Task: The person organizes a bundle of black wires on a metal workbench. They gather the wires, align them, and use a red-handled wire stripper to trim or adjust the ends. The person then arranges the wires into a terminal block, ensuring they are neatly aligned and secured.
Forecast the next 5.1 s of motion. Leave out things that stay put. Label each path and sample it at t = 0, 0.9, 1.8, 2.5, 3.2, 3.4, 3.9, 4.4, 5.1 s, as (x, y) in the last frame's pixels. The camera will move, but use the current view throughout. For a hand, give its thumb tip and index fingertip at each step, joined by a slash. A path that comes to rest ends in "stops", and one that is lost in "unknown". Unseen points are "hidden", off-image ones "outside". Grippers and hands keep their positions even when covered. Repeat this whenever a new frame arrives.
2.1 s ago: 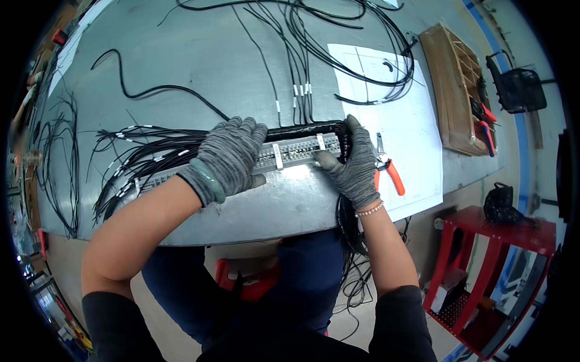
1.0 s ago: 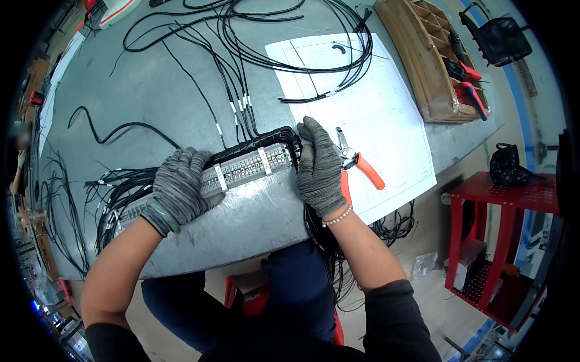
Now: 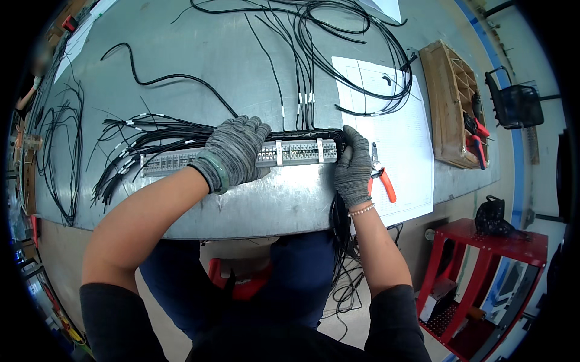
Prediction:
bundle of black wires with white labels: (237, 136) (232, 135) (225, 134) (224, 135) (236, 129) (232, 126) (233, 123) (234, 125) (233, 129)
left hand: (264, 169)/(261, 132) (267, 170)/(263, 133) (268, 137)/(257, 126) (252, 80)/(259, 67) (253, 133)/(253, 123) (251, 129)/(251, 121) (249, 129)/(246, 120) (247, 128)/(244, 118) (247, 127)/(243, 116)
right hand: (351, 146)/(348, 130) (287, 135)/(288, 133) (288, 128)/(287, 128) (283, 130)/(283, 129) (279, 135)/(280, 130) (275, 132)/(277, 126) (271, 132)/(274, 124) (273, 130)/(275, 124) (276, 130)/(278, 125)

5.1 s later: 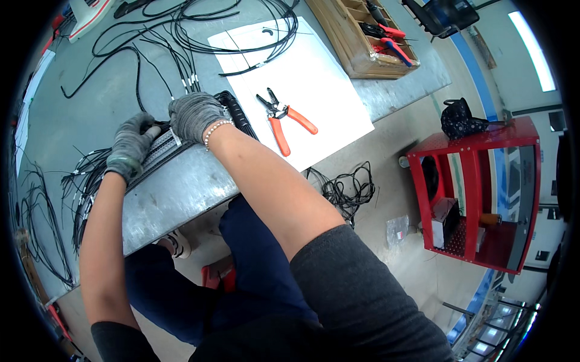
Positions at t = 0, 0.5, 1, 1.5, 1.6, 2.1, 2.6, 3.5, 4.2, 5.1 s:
bundle of black wires with white labels: (145, 136) (147, 139) (147, 138) (146, 139) (146, 139) (148, 138) (142, 144) (99, 180) (115, 165) (116, 166)
left hand: (155, 129)/(150, 122) (135, 168)/(127, 158) (135, 167)/(129, 156) (129, 159)/(126, 158) (128, 159)/(125, 158) (133, 159)/(129, 159) (109, 161)/(108, 159) (50, 209)/(49, 209) (71, 191)/(72, 185) (76, 186)/(77, 180)
right hand: (177, 120)/(180, 115) (179, 114)/(184, 114) (182, 113)/(185, 114) (179, 116)/(182, 116) (179, 116)/(181, 116) (182, 114)/(185, 114) (188, 110)/(188, 109) (88, 166)/(88, 159) (86, 157)/(85, 139) (73, 119)/(77, 117)

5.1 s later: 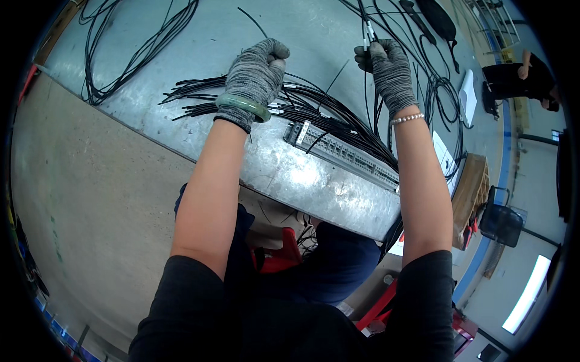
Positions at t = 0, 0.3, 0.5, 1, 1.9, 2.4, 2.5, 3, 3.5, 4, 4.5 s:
bundle of black wires with white labels: (353, 133) (355, 134) (354, 134) (357, 133) (354, 131) (350, 130) (348, 131) (348, 128) (358, 118) stops
left hand: (280, 63)/(282, 58) (271, 64)/(266, 59) (273, 59)/(266, 56) (276, 116)/(271, 109) (259, 113)/(260, 98) (253, 109)/(253, 93) (249, 115)/(250, 98) (262, 89)/(263, 76) (293, 59)/(274, 55) (276, 52)/(288, 59) (292, 58)/(297, 62)
right hand: (369, 43)/(366, 43) (354, 49)/(359, 40) (346, 77)/(342, 66) (345, 112)/(347, 113) (337, 117)/(338, 112) (337, 108)/(340, 103) (338, 108)/(341, 102) (330, 107)/(335, 98) (333, 92)/(342, 89) (337, 77)/(333, 88) (330, 78)/(326, 87)

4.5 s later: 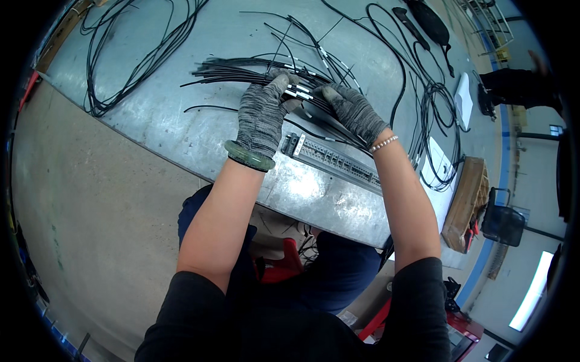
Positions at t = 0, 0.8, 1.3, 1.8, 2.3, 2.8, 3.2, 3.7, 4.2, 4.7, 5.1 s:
left hand: (286, 71)/(291, 75) (288, 75)/(283, 76) (281, 69)/(283, 76) (292, 88)/(284, 76) (291, 94)/(284, 76) (295, 89)/(288, 77) (294, 89)/(287, 78) (294, 92)/(295, 81) (292, 89)/(293, 84) (293, 94)/(289, 82) (298, 93)/(287, 80)
right hand: (324, 89)/(320, 98) (312, 105)/(318, 98) (322, 94)/(326, 91) (372, 76)/(371, 72) (314, 99)/(320, 94) (312, 90)/(314, 89) (312, 88)/(316, 89) (306, 95)/(309, 93) (310, 86)/(312, 93) (304, 94)/(312, 92) (305, 91)/(310, 85)

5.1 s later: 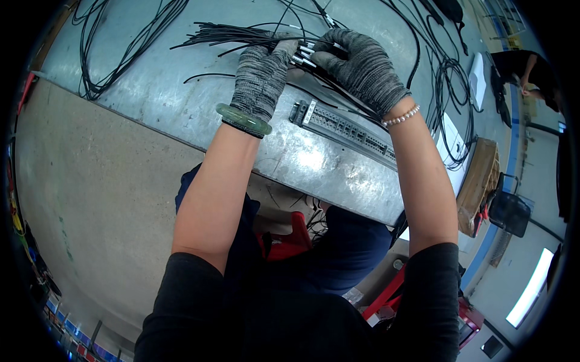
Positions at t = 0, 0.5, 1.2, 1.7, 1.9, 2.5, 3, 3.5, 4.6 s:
bundle of black wires with white labels: (356, 91) (355, 92) (344, 92) (328, 75) (322, 71) (326, 71) (351, 91) (359, 94) (367, 95)
red-handled wire stripper: hidden hidden (449, 213) (428, 197) (443, 185) (452, 179) stops
left hand: (307, 58)/(295, 45) (304, 47)/(294, 41) (242, 31)/(250, 34) (223, 25)/(231, 26) (219, 22)/(226, 24) (221, 22)/(229, 24) (232, 28)/(243, 32) (238, 32)/(245, 32) (282, 48)/(288, 40)
right hand: (315, 56)/(320, 50) (323, 60)/(326, 55) (419, 157)/(428, 149) (410, 213)/(417, 212) (432, 203)/(436, 202) (385, 157)/(390, 142) (274, 70)/(277, 53) (299, 71)/(299, 64) (351, 53)/(347, 54)

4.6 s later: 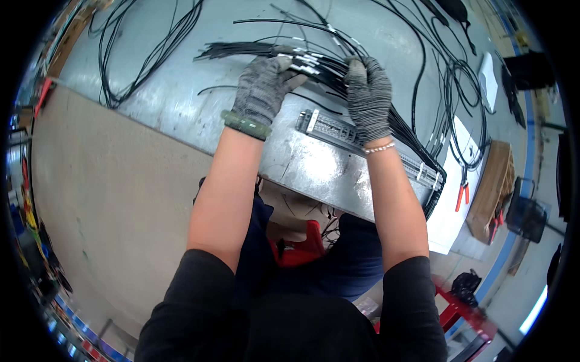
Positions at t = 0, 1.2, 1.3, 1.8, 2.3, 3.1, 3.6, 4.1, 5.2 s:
bundle of black wires with white labels: (370, 101) (374, 106) (366, 102) (344, 78) (342, 82) (327, 72) (331, 75) (350, 90) (371, 98)
left hand: (284, 61)/(290, 52) (240, 51)/(251, 53) (230, 48)/(239, 49) (211, 38)/(219, 39) (200, 49)/(208, 45) (190, 47)/(195, 42) (193, 49)/(199, 44) (212, 50)/(219, 47) (295, 66)/(292, 62)
right hand: (351, 61)/(348, 62) (308, 95)/(313, 88) (307, 98)/(312, 89) (286, 88)/(294, 76) (278, 93)/(286, 81) (274, 94)/(282, 85) (277, 98)/(287, 83) (298, 98)/(304, 90) (317, 79)/(323, 67)

